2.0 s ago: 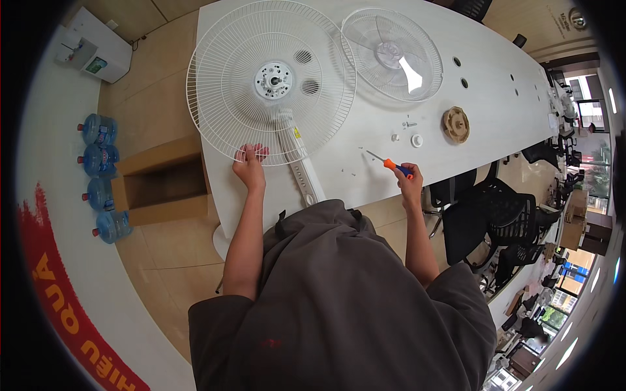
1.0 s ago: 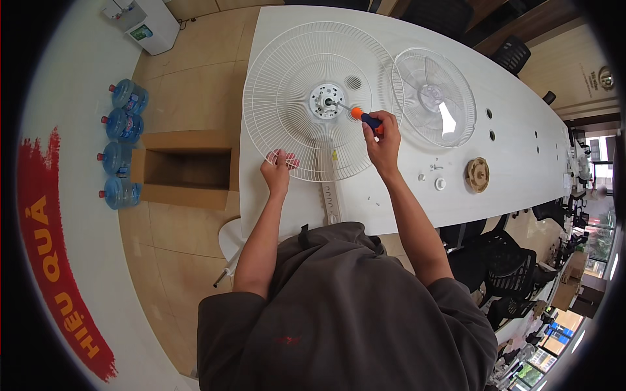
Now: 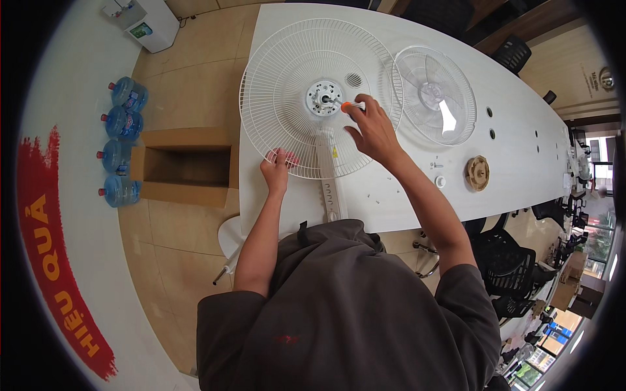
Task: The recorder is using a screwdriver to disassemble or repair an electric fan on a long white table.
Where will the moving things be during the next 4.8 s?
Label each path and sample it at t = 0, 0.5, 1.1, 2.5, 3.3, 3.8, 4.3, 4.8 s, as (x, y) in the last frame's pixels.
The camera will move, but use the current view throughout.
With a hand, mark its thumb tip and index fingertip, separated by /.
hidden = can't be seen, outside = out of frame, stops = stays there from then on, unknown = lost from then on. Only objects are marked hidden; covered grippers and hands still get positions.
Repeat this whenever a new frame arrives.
left hand: (281, 150)/(283, 149) (283, 149)/(285, 148) (284, 147)/(285, 146) (284, 148)/(286, 147) (284, 148)/(286, 148) (283, 148)/(285, 148) (284, 147)/(286, 146) (285, 147)/(261, 140)
right hand: (349, 123)/(350, 107) (351, 115)/(350, 109) (353, 116)/(354, 100) (349, 106)/(364, 85) (349, 106)/(361, 90) (350, 103)/(363, 85) (358, 108)/(367, 87) (348, 105)/(364, 89)

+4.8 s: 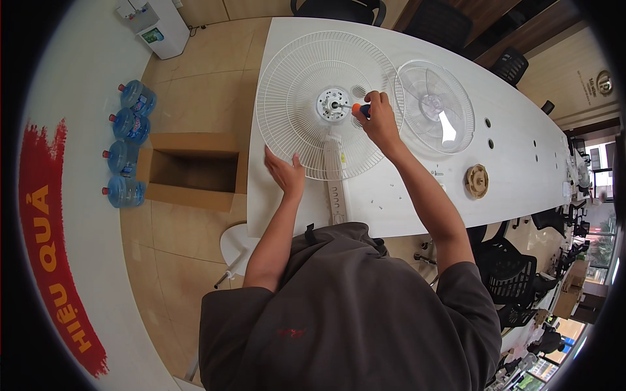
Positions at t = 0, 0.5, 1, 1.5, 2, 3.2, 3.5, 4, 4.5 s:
left hand: (293, 153)/(270, 145) (321, 144)/(309, 118) unknown

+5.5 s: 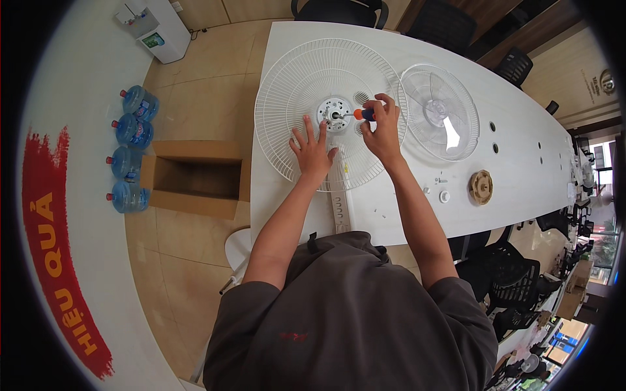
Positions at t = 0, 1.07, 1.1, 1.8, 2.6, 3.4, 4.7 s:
orange and blue screwdriver: (361, 114) (369, 119) (369, 119) (374, 121) (421, 212) (395, 136) (358, 105)
small silver screw: (343, 115) (344, 116) (344, 116) (347, 113) (403, 200) (393, 199) (393, 199)
right hand: (364, 116)/(369, 103) (374, 121)/(379, 113) (374, 121)/(379, 114) (381, 124)/(389, 118) (430, 212)/(433, 211) (404, 144)/(412, 139) (364, 109)/(369, 98)

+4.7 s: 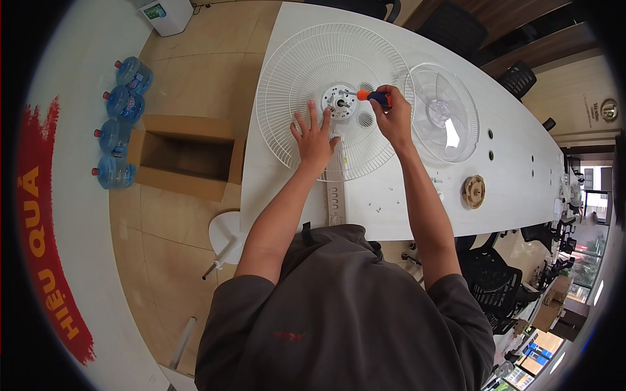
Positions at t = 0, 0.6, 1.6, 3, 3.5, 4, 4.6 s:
right hand: (372, 101)/(378, 90) (362, 102)/(369, 88) (357, 101)/(364, 88) (359, 102)/(373, 79) (363, 101)/(371, 81) (357, 97)/(369, 79) (366, 99)/(376, 79)

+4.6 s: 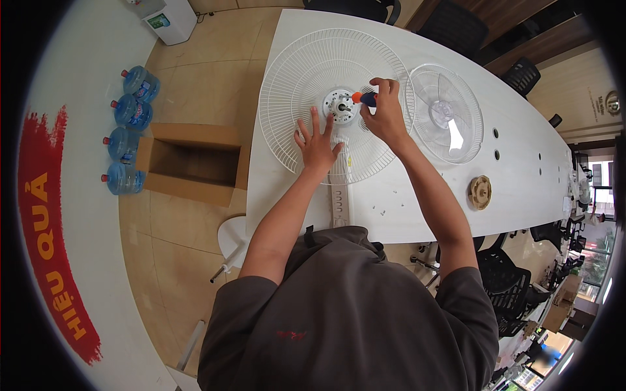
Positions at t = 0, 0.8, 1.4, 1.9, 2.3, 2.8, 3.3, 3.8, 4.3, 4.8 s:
orange and blue screwdriver: (360, 98) (360, 99) (360, 103) (358, 99) (357, 96) (359, 96) (364, 95) (396, 131) (386, 146) (389, 149)
small silver screw: (343, 96) (343, 96) (343, 96) (343, 96) (343, 96) (343, 96) (342, 94) (353, 123) (346, 139) (345, 140)
right hand: (365, 103)/(374, 82) (366, 104)/(374, 84) (361, 106)/(370, 88) (359, 105)/(373, 90) (357, 101)/(362, 87) (360, 99)/(370, 84) (368, 98)/(377, 87) (412, 129)/(415, 127) (402, 142)/(403, 142) (404, 147)/(404, 147)

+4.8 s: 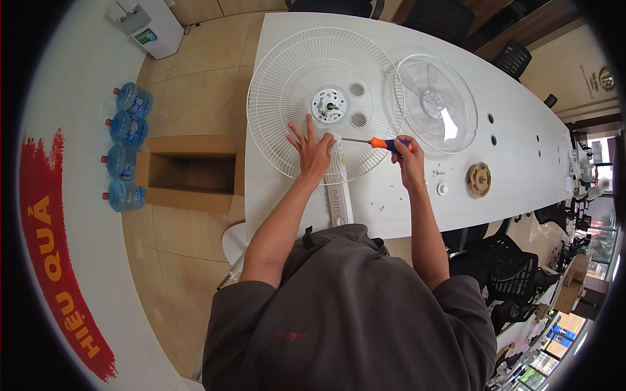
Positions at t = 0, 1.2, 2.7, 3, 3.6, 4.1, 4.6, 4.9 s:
orange and blue screwdriver: (381, 144) (398, 137) (387, 105) (355, 96) (337, 110) stops
small silver screw: (336, 139) (381, 198) (375, 189) (375, 189) hidden hidden hidden hidden
left hand: (332, 142)/(329, 141) (382, 204)/(376, 200) (337, 140)/(319, 114) (339, 139)/(317, 119) (337, 140)/(320, 124) (341, 139)/(319, 124) (339, 140)/(320, 122) (340, 140)/(324, 122)
right hand: (396, 140)/(396, 140) (391, 139)/(393, 137) (391, 86)/(395, 86) (363, 94)/(372, 84) (336, 116)/(348, 102) (335, 118)/(347, 104) (335, 119)/(345, 104) (340, 122)/(338, 109)

